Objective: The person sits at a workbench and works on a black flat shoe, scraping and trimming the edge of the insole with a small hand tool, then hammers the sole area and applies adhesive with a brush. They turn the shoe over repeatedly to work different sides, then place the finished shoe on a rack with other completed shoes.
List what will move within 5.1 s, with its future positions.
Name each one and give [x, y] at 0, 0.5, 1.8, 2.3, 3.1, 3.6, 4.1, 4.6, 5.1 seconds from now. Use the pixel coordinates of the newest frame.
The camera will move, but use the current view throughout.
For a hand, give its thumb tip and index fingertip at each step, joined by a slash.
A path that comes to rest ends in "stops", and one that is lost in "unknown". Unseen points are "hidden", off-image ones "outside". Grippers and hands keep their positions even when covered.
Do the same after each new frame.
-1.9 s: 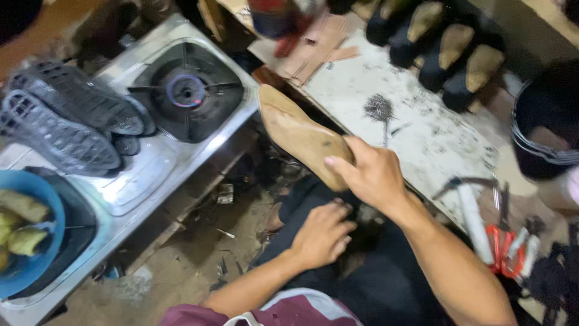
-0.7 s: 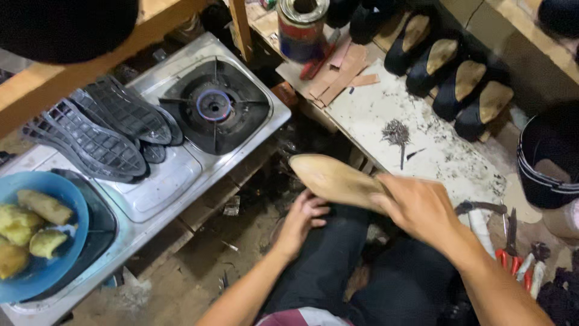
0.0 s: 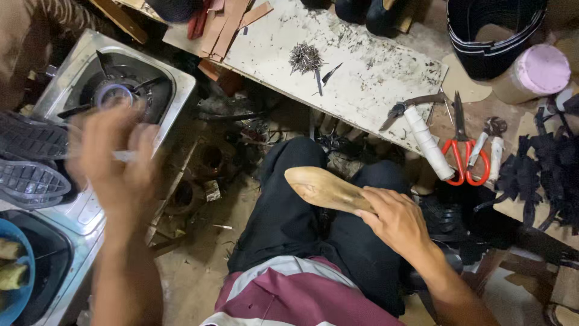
wooden shoe last: [330, 191] [336, 195] [351, 197] [351, 197] [350, 196] [348, 193] [348, 192] [353, 203] [355, 209]
black shoe upper: hidden hidden [296, 221] [332, 195] [332, 191] [330, 190] [330, 189] [336, 196] [339, 202]
left hand: [156, 133]/[132, 112] outside [256, 185]/[249, 166] [281, 191]/[286, 187] [280, 179]/[278, 178] [279, 175]/[276, 174] [283, 173]/[279, 175] [275, 183]/[272, 182] [280, 186]/[276, 185]
right hand: [360, 213]/[366, 187] [365, 210]/[370, 184] [335, 285]/[338, 268] [399, 245]/[405, 237] [388, 223]/[396, 205] [388, 221]/[398, 206] [387, 223]/[397, 205] [404, 231]/[401, 213] [411, 239]/[410, 222]

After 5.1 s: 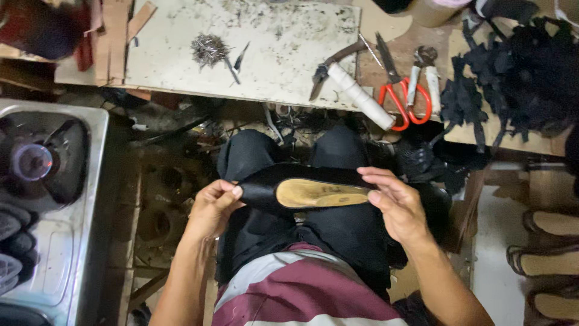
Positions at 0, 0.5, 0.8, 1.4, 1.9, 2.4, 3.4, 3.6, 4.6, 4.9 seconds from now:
wooden shoe last: [306, 190] [323, 180] [331, 180] [295, 224] [290, 211] [286, 212] [318, 219] [324, 227] [314, 231] [314, 236]
black shoe upper: [297, 186] [308, 184] [312, 187] [297, 218] [294, 210] [294, 208] [326, 210] [331, 218] [320, 224] [319, 229]
pincers with white-wrapped handles: [425, 75] [425, 75] [425, 75] [425, 75] [422, 74] [496, 34] [363, 228] [371, 228] [353, 216] [354, 224]
left hand: [236, 189]/[232, 190] [259, 196]/[258, 199] [269, 210]/[271, 211] [288, 189]/[295, 180] [285, 179]/[284, 175] [285, 179]/[288, 165] [328, 212]/[329, 193] [335, 221]/[337, 201] [316, 207]/[328, 187] [315, 211]/[327, 194]
right hand: [374, 198]/[369, 182] [311, 223]/[313, 217] [292, 217]/[293, 202] [294, 197]/[293, 184] [397, 84]/[414, 72] [499, 58]/[523, 26] [365, 236]/[352, 239] [370, 235]/[364, 242] [348, 225]/[352, 216] [349, 233]/[358, 228]

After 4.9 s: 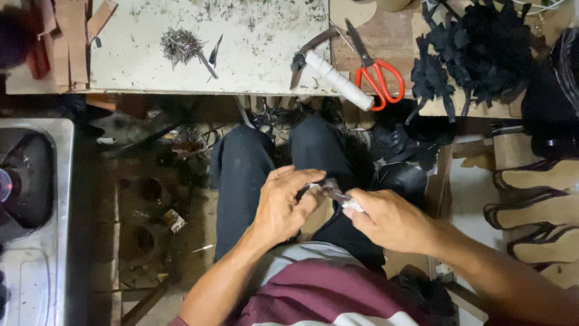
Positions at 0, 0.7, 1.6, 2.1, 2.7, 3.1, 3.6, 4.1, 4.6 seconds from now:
wooden shoe last: [317, 216] [318, 220] [302, 224] [294, 208] [273, 178] [277, 160] [272, 172] [304, 231] [309, 242]
black shoe upper: [318, 212] [320, 217] [304, 219] [295, 206] [271, 179] [272, 164] [266, 174] [304, 222] [308, 230]
pincers with white-wrapped handles: [349, 203] [352, 204] [315, 206] [330, 205] [341, 242] stops
left hand: [311, 194]/[321, 176] [314, 192]/[323, 176] [288, 208]/[293, 177] [282, 194]/[280, 163] [236, 161]/[216, 126] [227, 159]/[255, 142] [241, 168]/[240, 155] [278, 206]/[286, 192] [272, 209]/[273, 211]
right hand: [346, 212]/[353, 206] [350, 216]/[360, 213] [315, 209]/[325, 210] [321, 216]/[323, 207] [343, 205]/[333, 191] [314, 204]/[320, 172] [305, 214]/[311, 183] [339, 197]/[337, 189] [341, 203]/[339, 203]

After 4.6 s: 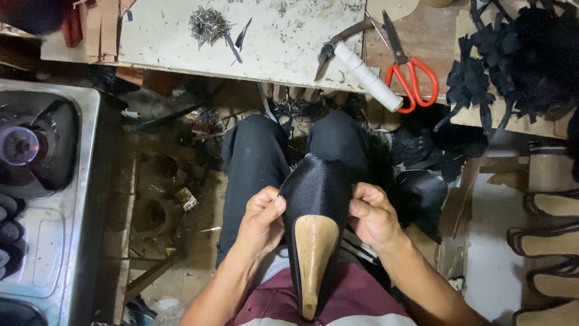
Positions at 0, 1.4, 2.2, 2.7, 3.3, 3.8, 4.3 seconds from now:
wooden shoe last: [314, 240] [305, 158] [303, 163] [304, 161] [304, 163] [309, 144] [297, 153]
black shoe upper: [315, 228] [304, 160] [303, 164] [304, 162] [304, 164] [318, 144] [296, 149]
pincers with white-wrapped handles: [356, 246] [357, 179] [358, 164] [385, 161] [368, 173] [377, 186] [299, 202]
left hand: [281, 201]/[282, 204] [327, 183]/[324, 151] [329, 179]/[324, 154] [328, 180]/[324, 165] [328, 182]/[325, 165] [360, 159]/[344, 138] [258, 179]/[252, 159]
right hand: [353, 206]/[350, 205] [360, 187]/[349, 176] [356, 175]/[361, 173] [367, 163]/[365, 162] [351, 174]/[350, 175] [366, 185]/[358, 186] [297, 207]/[296, 202]

